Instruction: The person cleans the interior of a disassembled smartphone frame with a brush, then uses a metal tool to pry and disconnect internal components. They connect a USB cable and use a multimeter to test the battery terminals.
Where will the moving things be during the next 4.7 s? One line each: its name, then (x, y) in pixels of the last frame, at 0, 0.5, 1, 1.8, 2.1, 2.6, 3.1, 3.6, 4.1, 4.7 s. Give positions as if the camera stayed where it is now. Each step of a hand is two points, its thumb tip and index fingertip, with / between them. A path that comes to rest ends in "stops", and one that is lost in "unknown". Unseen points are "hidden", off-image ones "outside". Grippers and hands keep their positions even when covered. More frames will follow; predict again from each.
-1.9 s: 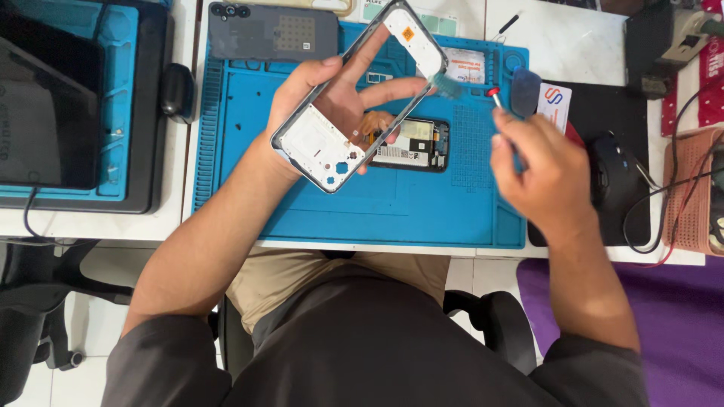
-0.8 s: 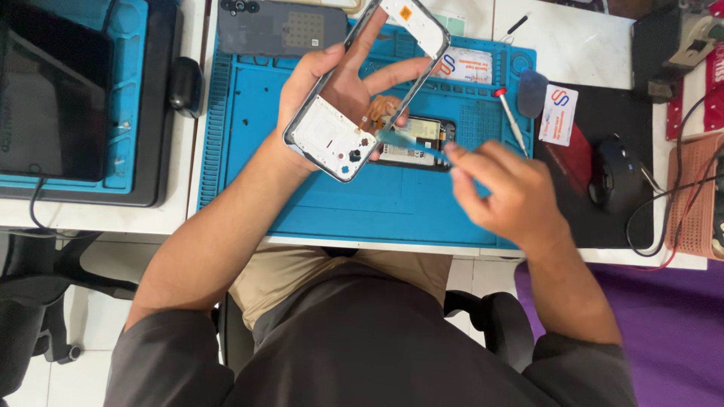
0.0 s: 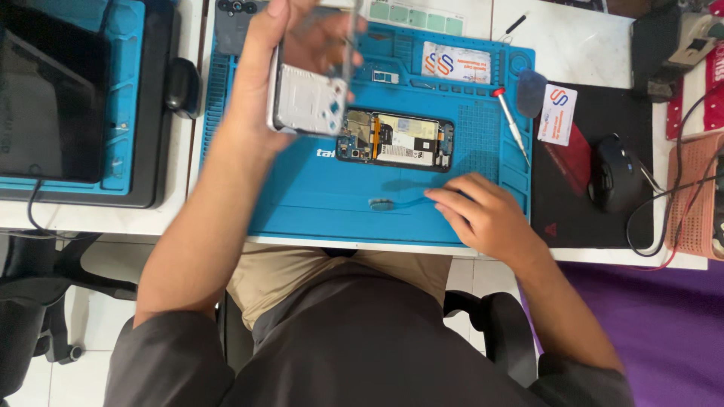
white and gray phone mid-frame: (317, 47) (282, 31) (274, 31) stops
blue toothbrush: (421, 199) (430, 200) (433, 195) (535, 90) stops
opened smartphone with exposed battery and board: (395, 139) (395, 139) (395, 139) (403, 134) (398, 109) (391, 111) (394, 113) stops
left hand: (285, 18)/outside (279, 70)/(274, 7) (320, 79)/outside (358, 165)/(373, 93) (361, 129)/(335, 27) (371, 142)/(372, 115) (371, 146)/(369, 119) (372, 150)/(376, 119) (375, 154)/(380, 126) (377, 143)/(379, 104)
right hand: (438, 207)/(430, 194) (434, 206)/(428, 191) (445, 199)/(436, 188) (436, 119)/(426, 85) (418, 112)/(408, 94) (409, 130)/(411, 115) (427, 102)/(428, 90) (424, 105)/(426, 96) (425, 110)/(431, 102) (416, 116)/(418, 103)

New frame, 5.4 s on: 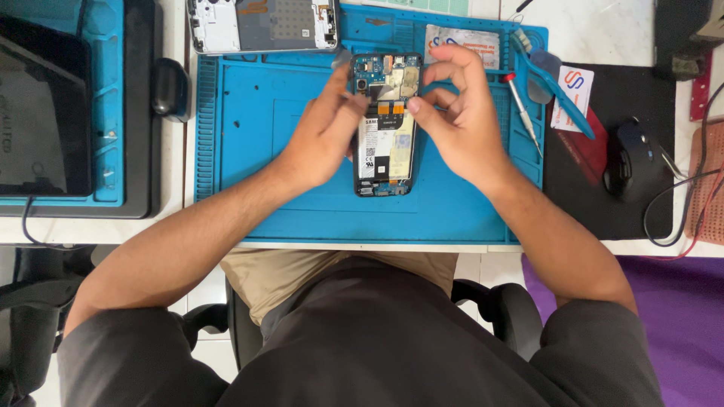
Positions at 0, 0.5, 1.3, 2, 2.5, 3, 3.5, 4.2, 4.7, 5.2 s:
opened smartphone with exposed battery and board: (386, 124) (403, 119) (402, 118) (408, 123) (407, 121) (407, 124) (405, 123) (399, 120) (397, 117) (384, 117)
left hand: (360, 100)/(363, 63) (355, 101)/(380, 76) (360, 102)/(383, 68) (368, 107)/(391, 76) (362, 106)/(384, 74) (365, 110)/(388, 77) (363, 109)/(385, 78) (354, 97)/(379, 76) (367, 100)/(380, 78) (383, 129)/(380, 70)
right hand: (409, 105)/(433, 54) (435, 107)/(461, 65) (422, 109)/(424, 102) (425, 117)/(431, 102) (419, 127)/(427, 108) (410, 125)/(423, 107) (409, 121)/(426, 109) (407, 122)/(411, 106) (408, 137)/(410, 133) (390, 221)/(384, 221)

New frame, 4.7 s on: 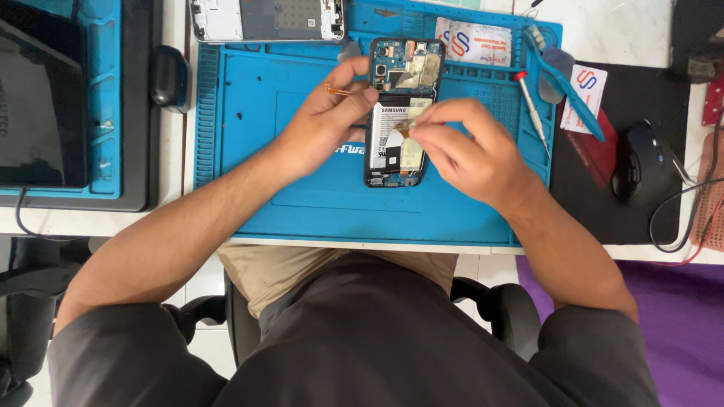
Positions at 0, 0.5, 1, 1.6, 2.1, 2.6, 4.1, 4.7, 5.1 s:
opened smartphone with exposed battery and board: (403, 112) (390, 112) (402, 122) (404, 124) (405, 122) (407, 118) (351, 115) (337, 99) (340, 98)
curved metal tweezers: (681, 172) (681, 172) (681, 172) (681, 172) (681, 172) (681, 172) (681, 172) (653, 137) (649, 130)
left hand: (372, 94)/(386, 71) (388, 125)/(387, 63) (395, 142)/(390, 68) (402, 194)/(373, 56) (402, 194)/(376, 51) (400, 193)/(381, 53) (353, 158)/(342, 64) (346, 138)/(338, 42) (351, 138)/(344, 41)
right hand: (413, 133)/(417, 130) (393, 219)/(387, 220) (403, 252)/(403, 221) (423, 145)/(431, 98) (424, 140)/(430, 98) (425, 137)/(436, 95) unknown

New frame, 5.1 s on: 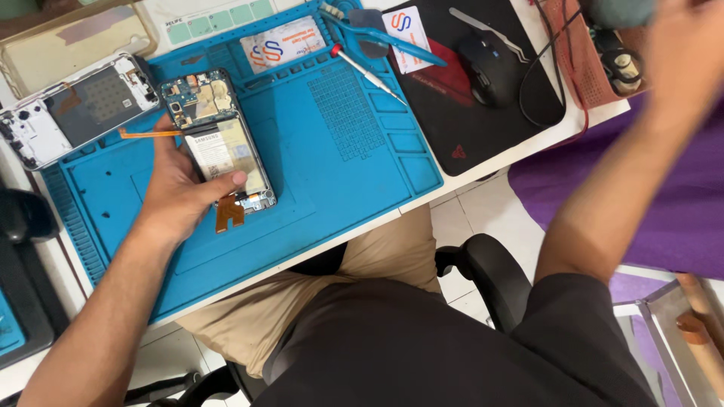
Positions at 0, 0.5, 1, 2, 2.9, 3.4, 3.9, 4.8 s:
opened smartphone with exposed battery and board: (219, 142) (224, 142) (256, 127) (222, 138) (230, 137) (259, 125) (259, 126) (278, 141)
bunch of small black and yellowish tape rolls: (624, 69) (620, 62) (630, 48) (674, 33) (626, 61) (632, 58) (632, 58) hidden
left hand: (248, 171)/(194, 93) (255, 164)/(198, 82) (282, 149)/(221, 74) (251, 158)/(199, 81) (260, 146)/(200, 71) (280, 139)/(224, 80) (268, 126)/(233, 88) (266, 121)/(258, 97)

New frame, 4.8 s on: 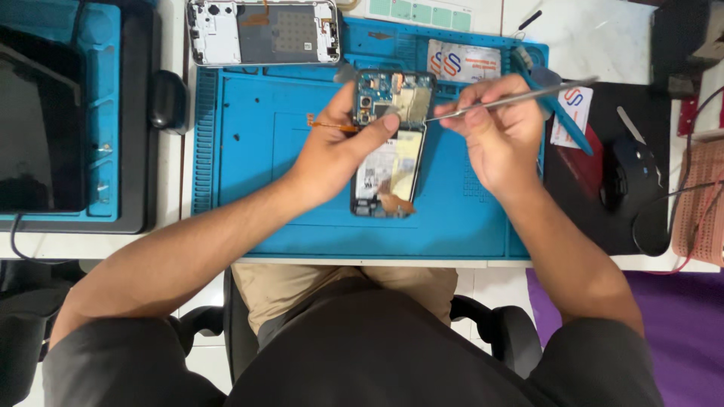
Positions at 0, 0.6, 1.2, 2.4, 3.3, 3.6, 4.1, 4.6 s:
long flat metal pry tool: (511, 99) (519, 134) (503, 120) (531, 126) (528, 165) (509, 193) (506, 194) (522, 119)
left hand: (392, 121)/(394, 95) (387, 128)/(390, 103) (384, 124)/(387, 97) (401, 157)/(390, 106) (402, 159)/(389, 109) (404, 159)/(388, 108) (402, 159)/(385, 110) (396, 152)/(382, 100)
right hand: (473, 108)/(485, 105) (464, 127)/(491, 122) (463, 120)/(478, 112) (468, 130)/(486, 120) (459, 151)/(481, 142) (450, 154)/(470, 154) (449, 150)/(463, 150) (470, 122)/(484, 113)

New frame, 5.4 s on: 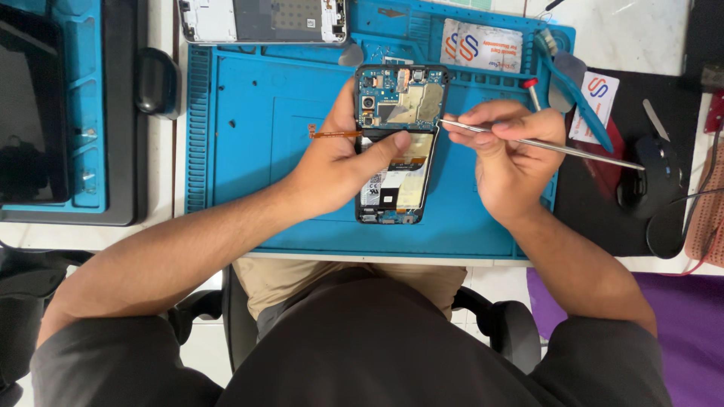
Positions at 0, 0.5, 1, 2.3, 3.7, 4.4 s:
opened smartphone with exposed battery and board: (397, 144) (402, 144) (404, 144) (396, 82) (395, 80) (426, 95)
long flat metal pry tool: (541, 145) (541, 131) (542, 140) (414, 190) (416, 195) (519, 213)
left hand: (403, 141)/(395, 81) (395, 138)/(391, 80) (399, 139)/(397, 86) (383, 112)/(379, 37) (382, 104)/(369, 20) (408, 172)/(369, 22)
right hand: (482, 134)/(506, 124) (488, 127)/(510, 115) (491, 134)/(511, 122) (408, 162)/(408, 148) (420, 143)/(425, 135) (439, 182)/(487, 104)

